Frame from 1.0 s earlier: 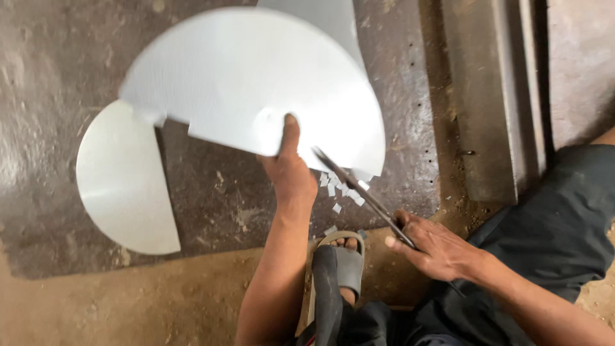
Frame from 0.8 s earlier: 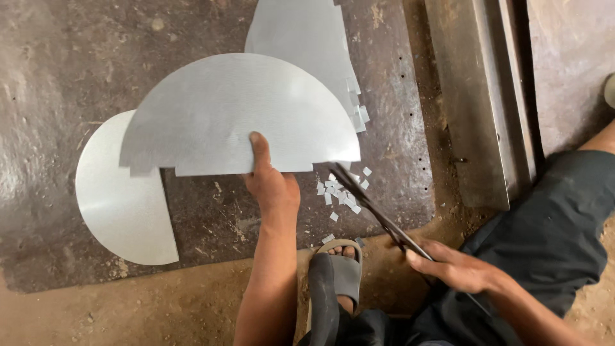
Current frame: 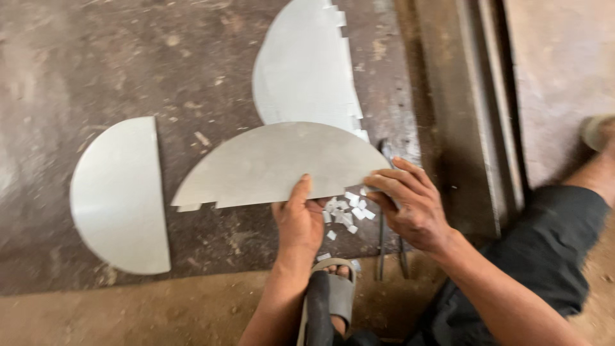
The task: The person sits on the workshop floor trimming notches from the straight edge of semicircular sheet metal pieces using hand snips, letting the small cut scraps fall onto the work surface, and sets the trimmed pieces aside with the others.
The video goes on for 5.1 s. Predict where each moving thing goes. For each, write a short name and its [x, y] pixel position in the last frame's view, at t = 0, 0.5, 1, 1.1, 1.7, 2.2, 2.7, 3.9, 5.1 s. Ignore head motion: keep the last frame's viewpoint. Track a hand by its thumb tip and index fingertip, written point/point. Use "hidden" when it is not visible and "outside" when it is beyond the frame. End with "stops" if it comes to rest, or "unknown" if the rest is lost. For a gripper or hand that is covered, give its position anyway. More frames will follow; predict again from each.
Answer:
notched semicircular metal sheet: [285, 163] [294, 175] [372, 186] [362, 183] [363, 171] [329, 155] [285, 90] [289, 124] [289, 124]
bunch of small metal scraps: [347, 211] [347, 211] [347, 211] [347, 211] [347, 211] [347, 211] [347, 211] [347, 211] [346, 182]
left hand: [304, 177]/[297, 165] [314, 188]/[313, 177] [321, 178]/[332, 152] [323, 166]/[341, 156] [277, 165]/[264, 131] [274, 164]/[270, 162] [259, 122]/[244, 123] [334, 244]/[340, 238] [340, 225]/[343, 198]
right hand: [366, 192]/[369, 183] [368, 187]/[388, 201] [408, 214]/[367, 217] [427, 218]/[374, 220] [410, 220]/[433, 239] [450, 179]/[457, 161] [380, 243]/[405, 252] [358, 270]/[367, 274] [355, 229]/[356, 206]

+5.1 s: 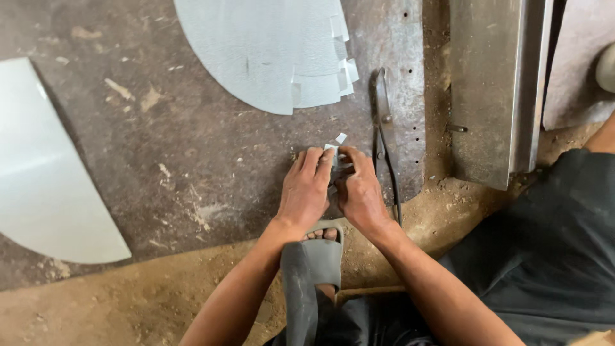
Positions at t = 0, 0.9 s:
long-handled metal snips: [383, 139] [382, 157]
bunch of small metal scraps: [333, 159] [369, 180]
left hand: [323, 178]/[326, 147] [329, 180]/[343, 167]
right hand: [341, 183]/[342, 156] [370, 206]/[379, 204]

